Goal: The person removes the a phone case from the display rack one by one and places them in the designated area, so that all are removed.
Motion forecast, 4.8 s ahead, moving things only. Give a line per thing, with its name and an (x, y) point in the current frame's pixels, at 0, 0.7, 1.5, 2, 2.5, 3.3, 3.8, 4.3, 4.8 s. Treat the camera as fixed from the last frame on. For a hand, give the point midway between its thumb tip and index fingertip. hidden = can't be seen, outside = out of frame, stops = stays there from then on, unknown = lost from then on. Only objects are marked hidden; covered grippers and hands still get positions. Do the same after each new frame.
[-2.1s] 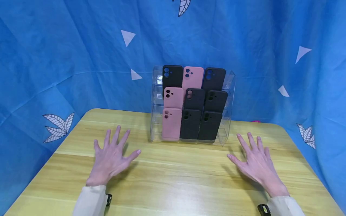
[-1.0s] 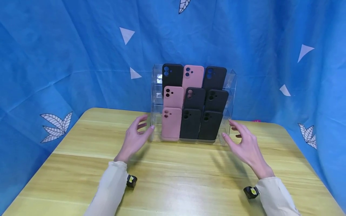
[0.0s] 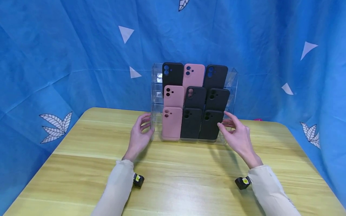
black phone case: (211, 125) (211, 125) (213, 121) (215, 121) (212, 129) (195, 148) (188, 154) (184, 158) (178, 159)
right hand: (222, 117) (221, 118) (224, 114) (228, 112) (223, 116) (205, 133) (196, 139) (191, 143) (185, 145)

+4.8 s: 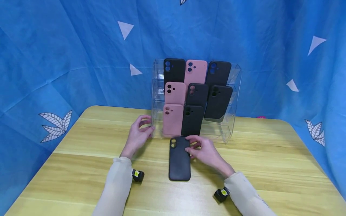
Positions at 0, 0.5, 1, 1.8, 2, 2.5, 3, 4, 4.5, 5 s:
black phone case: (180, 158) (175, 158) (171, 158) stops
right hand: (187, 144) (182, 145) (178, 144) (178, 144) (179, 144) (183, 139) (192, 130) (204, 120) stops

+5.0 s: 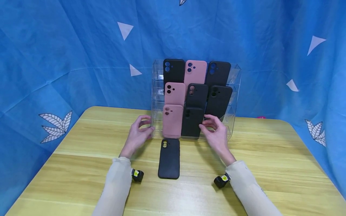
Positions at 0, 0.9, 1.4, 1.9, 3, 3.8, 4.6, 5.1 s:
black phone case: (193, 122) (194, 121) (197, 118) (200, 122) (194, 142) (194, 151) (193, 158) (190, 159)
right hand: (202, 120) (204, 119) (209, 116) (211, 118) (204, 132) (201, 141) (200, 148) (198, 149)

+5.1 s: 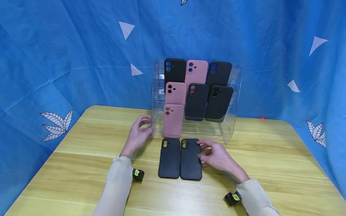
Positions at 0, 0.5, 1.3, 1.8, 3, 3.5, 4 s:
right hand: (198, 149) (198, 150) (197, 140) (195, 132) (189, 124) (185, 122) (183, 120)

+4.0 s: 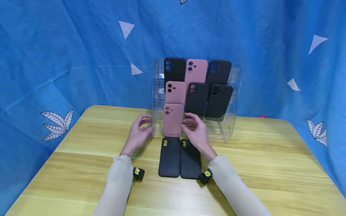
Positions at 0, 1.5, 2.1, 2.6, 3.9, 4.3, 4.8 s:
pink phone case: (174, 120) (184, 119) (188, 124) (192, 128) (207, 138) (212, 143) (213, 149)
right hand: (183, 119) (194, 118) (199, 121) (202, 124) (217, 132) (221, 137) (222, 142)

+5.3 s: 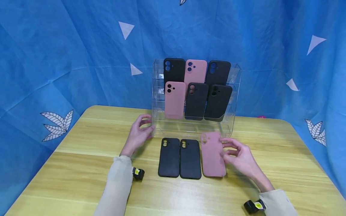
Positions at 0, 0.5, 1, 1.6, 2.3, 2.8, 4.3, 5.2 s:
right hand: (221, 147) (219, 151) (218, 152) (218, 152) (222, 136) (230, 117) (227, 94) (232, 92)

